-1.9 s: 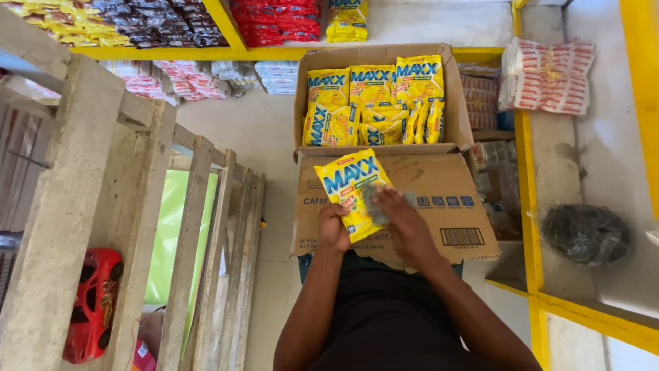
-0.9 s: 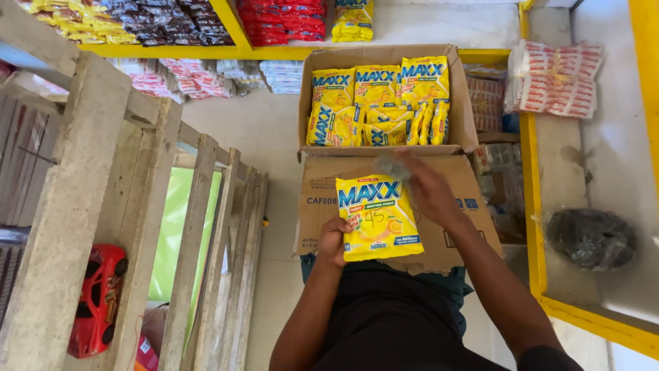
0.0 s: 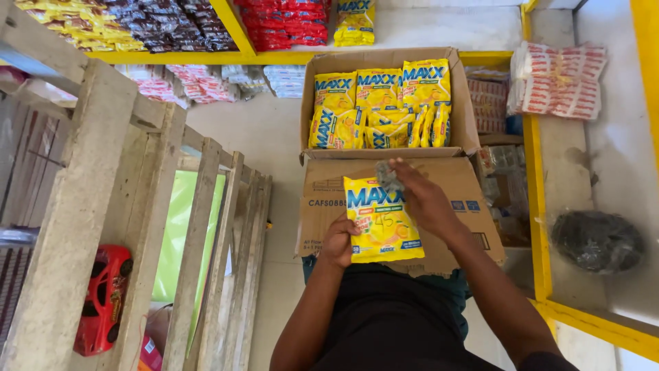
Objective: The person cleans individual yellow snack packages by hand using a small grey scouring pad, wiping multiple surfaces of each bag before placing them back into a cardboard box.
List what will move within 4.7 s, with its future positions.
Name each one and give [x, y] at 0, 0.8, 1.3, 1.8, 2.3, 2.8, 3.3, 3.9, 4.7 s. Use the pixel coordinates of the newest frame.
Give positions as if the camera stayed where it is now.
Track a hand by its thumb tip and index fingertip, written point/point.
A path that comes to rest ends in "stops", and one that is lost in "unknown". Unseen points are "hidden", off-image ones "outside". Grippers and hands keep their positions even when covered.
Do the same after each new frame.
yellow MAXX packet: [382, 218] [388, 231] [383, 214] [386, 223] [382, 209] [390, 210] [405, 232] [396, 227] [387, 215]
grey scouring pad: [390, 174] [365, 198] [361, 208] [378, 184] [417, 208] [423, 198] [429, 199] [445, 173] [388, 196]
left hand: [356, 228]/[373, 204] [372, 238]/[385, 215] [371, 227]/[380, 205] [371, 241]/[385, 208] [364, 229]/[373, 201] [374, 232]/[380, 200] [329, 217]/[375, 202] [388, 232]/[394, 216] [382, 227]/[386, 204]
right hand: [407, 193]/[392, 173] [382, 210]/[360, 196] [377, 223]/[359, 205] [395, 198]/[379, 176] [419, 194]/[402, 191] [416, 204]/[405, 194] [428, 217]/[416, 201] [437, 188]/[439, 180] [401, 213]/[388, 191]

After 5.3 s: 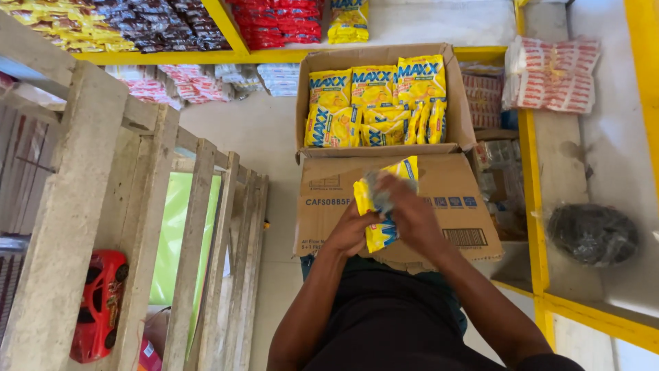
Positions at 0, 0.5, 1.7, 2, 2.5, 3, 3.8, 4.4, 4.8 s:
yellow MAXX packet: [385, 203] [381, 202] [381, 207] [383, 210] [378, 197] [375, 200] [380, 204] [390, 200] [374, 212]
grey scouring pad: [386, 191] [424, 161] [393, 175] [378, 185] [363, 201] [416, 188] [410, 191] [378, 198] [379, 186]
left hand: [382, 219]/[383, 191] [374, 219]/[376, 197] [385, 222]/[384, 198] [379, 228]/[381, 203] [374, 218]/[371, 194] [371, 219]/[368, 198] [380, 221]/[377, 196] [388, 216]/[387, 196] [369, 227]/[369, 198]
right hand: [394, 201]/[383, 186] [426, 165]/[422, 155] [396, 184]/[400, 179] [382, 195]/[381, 183] [377, 210]/[373, 198] [433, 176]/[418, 170] [408, 194]/[412, 177] [391, 214]/[385, 187] [393, 194]/[377, 177]

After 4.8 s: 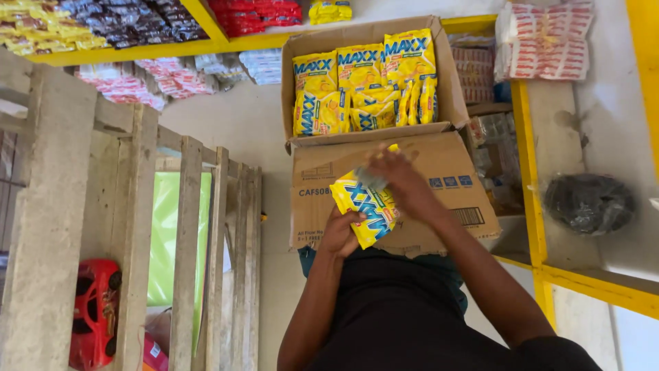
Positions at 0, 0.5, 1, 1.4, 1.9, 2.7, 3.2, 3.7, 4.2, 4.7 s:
yellow MAXX packet: [369, 202] [371, 196] [373, 192] [370, 208] [372, 201] [377, 204] [380, 193] [372, 194] [368, 199] [358, 195]
grey scouring pad: [372, 176] [365, 182] [365, 186] [374, 163] [355, 179] [409, 163] [355, 189] [357, 184] [394, 160] [377, 165]
right hand: [386, 183]/[369, 167] [377, 192]/[370, 167] [370, 217]/[373, 170] [381, 188]/[372, 160] [371, 198]/[357, 177] [419, 164]/[411, 152] [376, 206]/[359, 183] [377, 203]/[365, 175] [400, 173]/[395, 155] [393, 190]/[377, 167]

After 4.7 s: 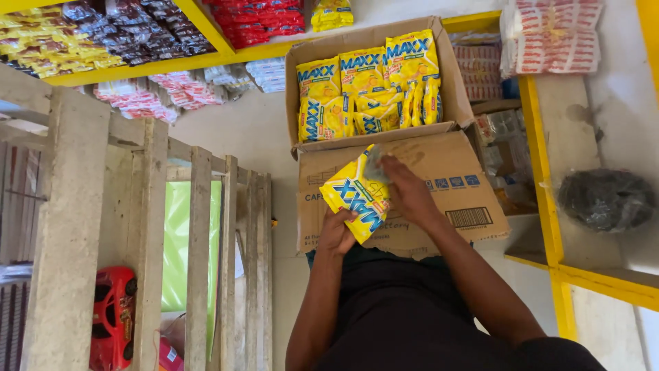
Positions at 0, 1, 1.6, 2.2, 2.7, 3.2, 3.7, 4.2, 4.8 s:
yellow MAXX packet: [359, 196] [370, 205] [374, 206] [370, 202] [380, 202] [388, 204] [382, 200] [366, 194] [374, 198]
grey scouring pad: [376, 166] [366, 173] [382, 164] [405, 165] [378, 183] [400, 191] [437, 167] [389, 159] [411, 178]
left hand: [357, 214]/[354, 186] [363, 220]/[363, 189] [366, 224]/[369, 192] [345, 216]/[349, 190] [386, 205]/[373, 183] [395, 197]/[386, 193] [361, 184]/[356, 188] [340, 179]/[342, 184] [332, 180]/[336, 184]
right hand: [393, 189]/[376, 167] [386, 190]/[365, 171] [400, 180]/[387, 162] [404, 171]/[397, 167] [394, 197]/[387, 183] [400, 204]/[399, 188] [431, 188]/[430, 173] [405, 190]/[388, 160] [416, 178]/[406, 154]

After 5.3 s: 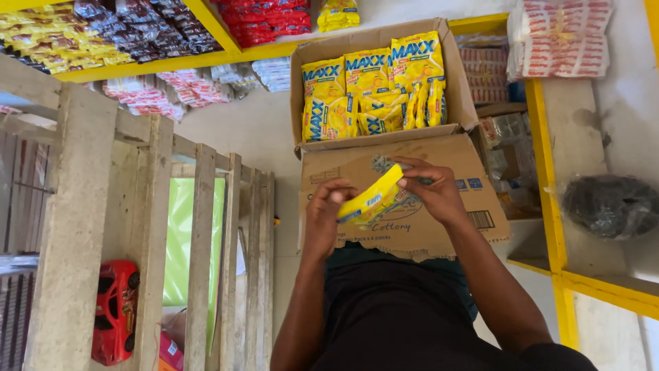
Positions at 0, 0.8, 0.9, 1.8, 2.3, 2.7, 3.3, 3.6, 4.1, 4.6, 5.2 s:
yellow MAXX packet: [373, 199] [371, 185] [376, 185] [363, 185] [371, 190] [386, 217] [375, 188] [360, 196] [355, 185] [361, 180] [369, 182]
grey scouring pad: [387, 166] [397, 178] [361, 186] [349, 193] [415, 183] [396, 187] [363, 194] [373, 181] [373, 179] [396, 158] [348, 173]
left hand: [339, 191]/[342, 183] [351, 182]/[353, 184] [350, 183]/[352, 183] [341, 187]/[344, 181] [330, 189]/[335, 182] [349, 200]/[354, 187] [353, 184]/[361, 182] [338, 188]/[350, 183] [328, 181]/[343, 175] [329, 179]/[344, 172] [350, 189]/[354, 176]
right hand: [400, 184]/[397, 177] [399, 190]/[409, 163] [373, 208]/[362, 189] [372, 212]/[351, 192] [410, 169]/[396, 170] [405, 184]/[403, 189] [387, 217]/[379, 190] [392, 204]/[371, 181] [394, 202]/[368, 182] [406, 182]/[396, 154] [367, 197]/[349, 178]

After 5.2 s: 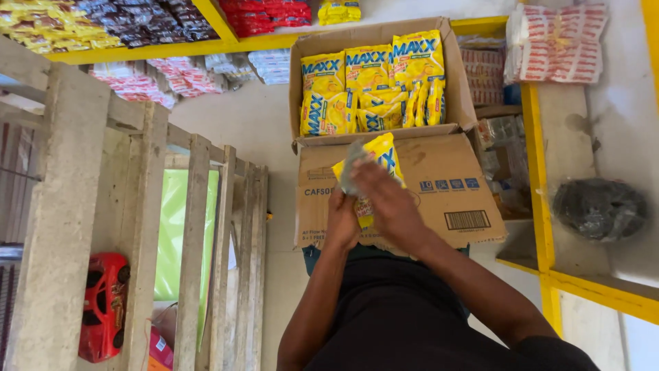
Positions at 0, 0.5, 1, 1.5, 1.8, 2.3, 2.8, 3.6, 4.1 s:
yellow MAXX packet: [372, 178] [370, 179] [348, 163] [348, 171] [351, 164] [345, 170] [351, 173] [368, 188] [364, 187]
grey scouring pad: [353, 168] [352, 172] [347, 191] [370, 169] [353, 183] [372, 158] [386, 152] [370, 145] [377, 138]
left hand: [353, 185]/[356, 171] [348, 180]/[353, 165] [311, 169]/[321, 156] [320, 174]/[329, 161] [315, 172]/[326, 158] [316, 174]/[328, 160] [319, 175]/[330, 162] [352, 180]/[358, 168] [342, 181]/[349, 169]
right hand: [372, 194]/[355, 173] [373, 196]/[355, 175] [379, 210]/[352, 192] [390, 198]/[366, 175] [380, 210]/[353, 187] [387, 190]/[365, 167] [397, 177]/[381, 152] [386, 168]/[363, 145] [392, 169]/[373, 146]

